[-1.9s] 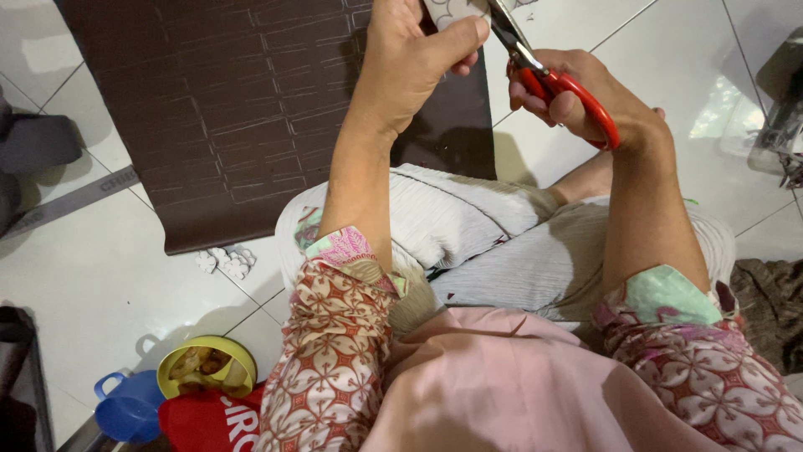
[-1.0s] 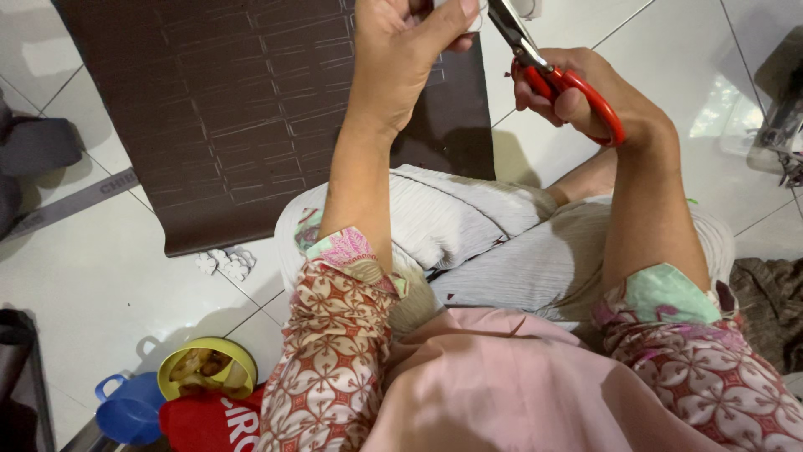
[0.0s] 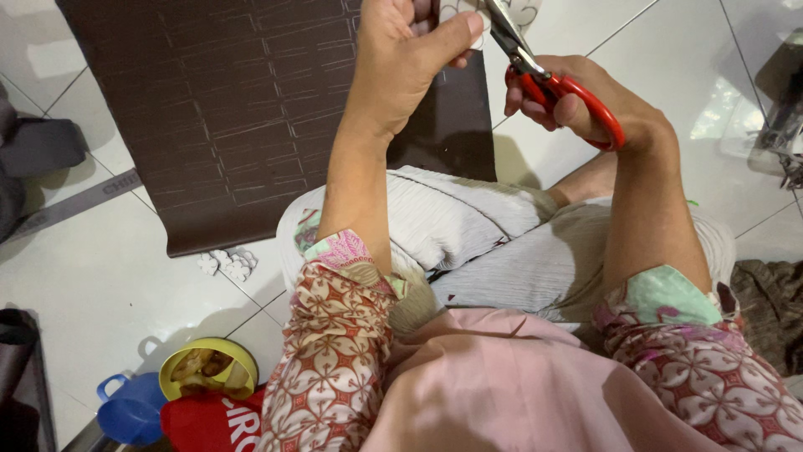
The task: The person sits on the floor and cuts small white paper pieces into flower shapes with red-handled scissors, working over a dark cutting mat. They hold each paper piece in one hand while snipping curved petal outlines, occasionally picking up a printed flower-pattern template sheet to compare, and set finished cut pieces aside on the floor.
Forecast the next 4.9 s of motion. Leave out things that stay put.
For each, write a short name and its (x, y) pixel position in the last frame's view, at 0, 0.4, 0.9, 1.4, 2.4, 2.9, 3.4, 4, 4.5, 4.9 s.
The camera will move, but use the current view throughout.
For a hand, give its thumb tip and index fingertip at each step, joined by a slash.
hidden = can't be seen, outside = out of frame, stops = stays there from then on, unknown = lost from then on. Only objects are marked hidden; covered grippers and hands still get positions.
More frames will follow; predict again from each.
left hand: (476, 16)/(467, 16) (476, 20)/(464, 17) (477, 28)/(467, 18) (478, 29)/(469, 20) (480, 33)/(469, 16) (477, 30)/(466, 17) (474, 14)/(469, 8) (467, 2)/outside (478, 9)/(470, 4) (475, 6)/outside
right hand: (576, 110)/(522, 111) (539, 96)/(525, 106) (585, 106)/(506, 113) (568, 100)/(520, 111) (584, 108)/(503, 118) (582, 104)/(517, 119) (521, 78)/(513, 107) (570, 97)/(506, 110) (567, 94)/(500, 102) (576, 103)/(506, 98)

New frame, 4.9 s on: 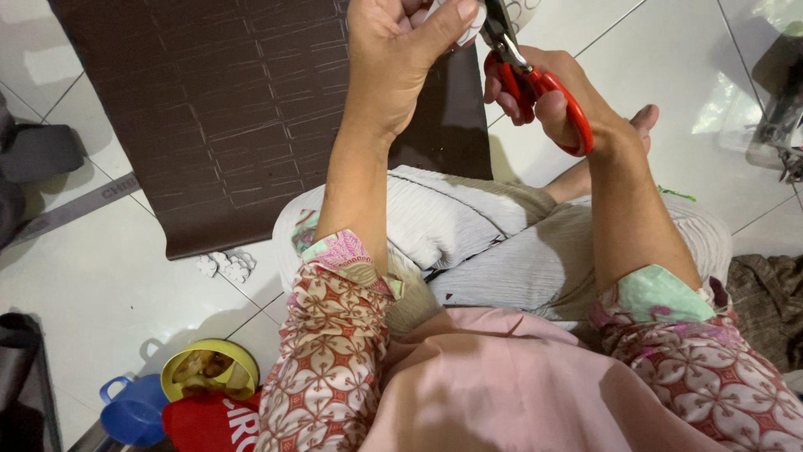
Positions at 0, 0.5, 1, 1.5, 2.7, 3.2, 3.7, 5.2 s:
red-handled scissors: (518, 67) (524, 67) (523, 67) (528, 76) (619, 2) (504, 76) (515, 72) (514, 65)
white flower-pattern sheet: (467, 18) (467, 20) (471, 20) (431, 10) (444, 9) (326, 3) (333, 6) (366, 25)
left hand: (465, 3)/outside (465, 9)/outside (471, 15)/(462, 6) outside (496, 34)/(497, 12) outside outside (465, 4)/(463, 1)
right hand: (566, 99)/(500, 95) (525, 77)/(507, 97) (584, 99)/(502, 106) (585, 110)/(508, 104) (559, 39)/(562, 18) (516, 79)/(498, 114) (526, 84)/(498, 113) (549, 95)/(500, 98)

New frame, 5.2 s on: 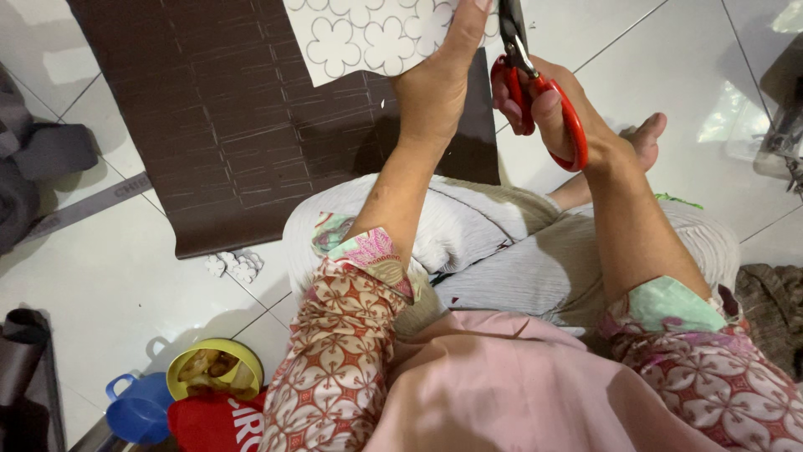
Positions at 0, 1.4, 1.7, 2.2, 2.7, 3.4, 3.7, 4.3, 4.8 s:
white flower-pattern sheet: (379, 31) (379, 31) (380, 33) (381, 34) (379, 33) (384, 34) (387, 40) (387, 48) (386, 57)
left hand: (477, 13)/(474, 9) (473, 11)/(472, 8) (473, 11)/(473, 3) (475, 14)/(473, 2) (474, 10)/(476, 10) (483, 15)/(485, 16) (480, 16)/(487, 16) (481, 17)/(498, 22) (480, 25)/(494, 19)
right hand: (559, 103)/(509, 105) (560, 102)/(493, 107) (562, 105)/(500, 110) (557, 106)/(503, 110) (572, 105)/(495, 113) (577, 107)/(500, 116) (567, 104)/(494, 116) (565, 103)/(496, 119) (554, 105)/(494, 120)

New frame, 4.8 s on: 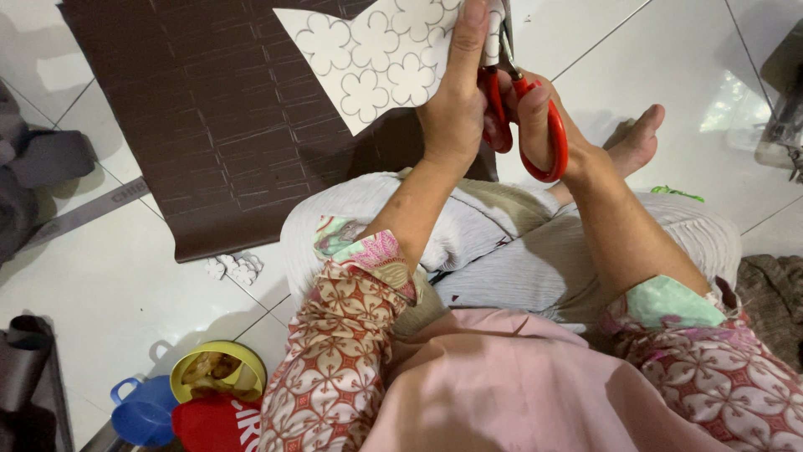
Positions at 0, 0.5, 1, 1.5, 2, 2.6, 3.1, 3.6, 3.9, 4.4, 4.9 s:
red-handled scissors: (511, 78) (509, 80) (516, 67) (541, 40) (598, 29) (641, 19) (630, 18) (658, 9) (679, 7) (668, 10) (638, 23)
white flower-pattern sheet: (380, 55) (380, 56) (377, 46) (406, 27) (486, 31) (538, 1) outside (485, 2) (493, 18) outside (443, 6)
left hand: (473, 20)/(488, 14) (468, 17)/(495, 64) (464, 17)/(483, 5) (473, 16)/(478, 3) (474, 55)/(479, 19) (474, 39)/outside (483, 24)/(497, 7) (504, 86)/(506, 29) (507, 141)/(528, 69) (487, 55)/(508, 4) (491, 3)/(506, 21)
right hand: (550, 99)/(491, 116) (545, 103)/(489, 118) (561, 90)/(498, 117) (571, 60)/(507, 82) (552, 36)/(547, 21) (591, 21)/(581, 19) (578, 21)/(572, 18) (600, 11)/(601, 17) (622, 1)/outside (605, 10)/(614, 0) (572, 32)/(581, 23)

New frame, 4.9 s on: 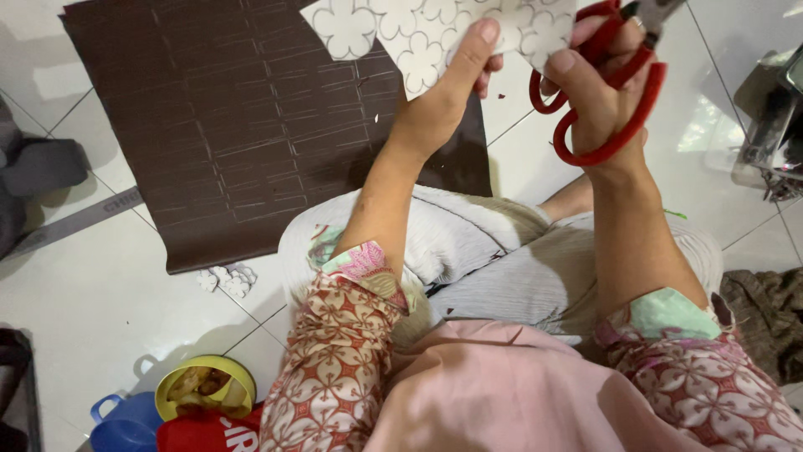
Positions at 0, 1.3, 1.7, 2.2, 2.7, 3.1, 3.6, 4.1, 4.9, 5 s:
red-handled scissors: (624, 53) (510, 93) (519, 82) (505, 91) (506, 89) (512, 87) (608, 59) (654, 38) (528, 103) (528, 104)
white flower-pattern sheet: (442, 30) (409, 47) (402, 35) (390, 28) (403, 24) (389, 23) (525, 20) (543, 31) hidden hidden
small white paper piece: hidden hidden hidden hidden hidden hidden hidden (444, 25) (429, 20) (429, 21)
left hand: (488, 29)/(501, 46) (488, 15)/(493, 50) (451, 36)/(476, 62) (442, 20)/(469, 23) (435, 31)/(447, 20) (437, 14)/(456, 18) (504, 32)/(500, 33) (472, 15)/(473, 8) outside/(426, 8) outside/(426, 6)
right hand: (563, 58)/(571, 51) (516, 117)/(480, 94) (532, 104)/(482, 88) (519, 114)/(472, 87) (516, 117)/(470, 94) (507, 105)/(478, 90) (582, 41)/(571, 38) (626, 9)/(634, 17) (552, 116)/(512, 143) (554, 117)/(512, 143)

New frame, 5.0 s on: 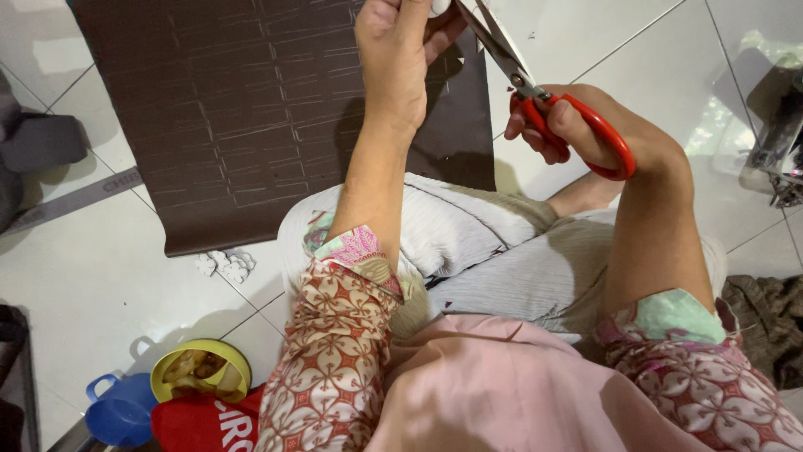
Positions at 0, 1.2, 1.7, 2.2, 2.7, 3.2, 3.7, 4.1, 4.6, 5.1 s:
red-handled scissors: (537, 98) (526, 81) (532, 78) (537, 81) (537, 80) (539, 83) (546, 87) (535, 91) (535, 87) (531, 83)
small white paper piece: (439, 8) (464, 8) (466, 13) (465, 11) (469, 14) (461, 12) (501, 21) (492, 19) (481, 16) hidden
left hand: outside (490, 12)/(492, 10) (496, 14)/(502, 6) (497, 13)/(504, 15) (503, 15)/(508, 14) (497, 18)/(504, 20) (492, 14)/(494, 19) (478, 13)/(474, 16) (462, 3)/(480, 0) (480, 11)/(481, 4)
right hand: (563, 111)/(519, 138) (568, 99)/(487, 115) (572, 103)/(489, 110) (593, 116)/(506, 114) (602, 127)/(512, 123) (613, 124)/(524, 127) (604, 111)/(533, 129) (608, 118)/(519, 137) (601, 119)/(509, 126) (595, 118)/(502, 133)

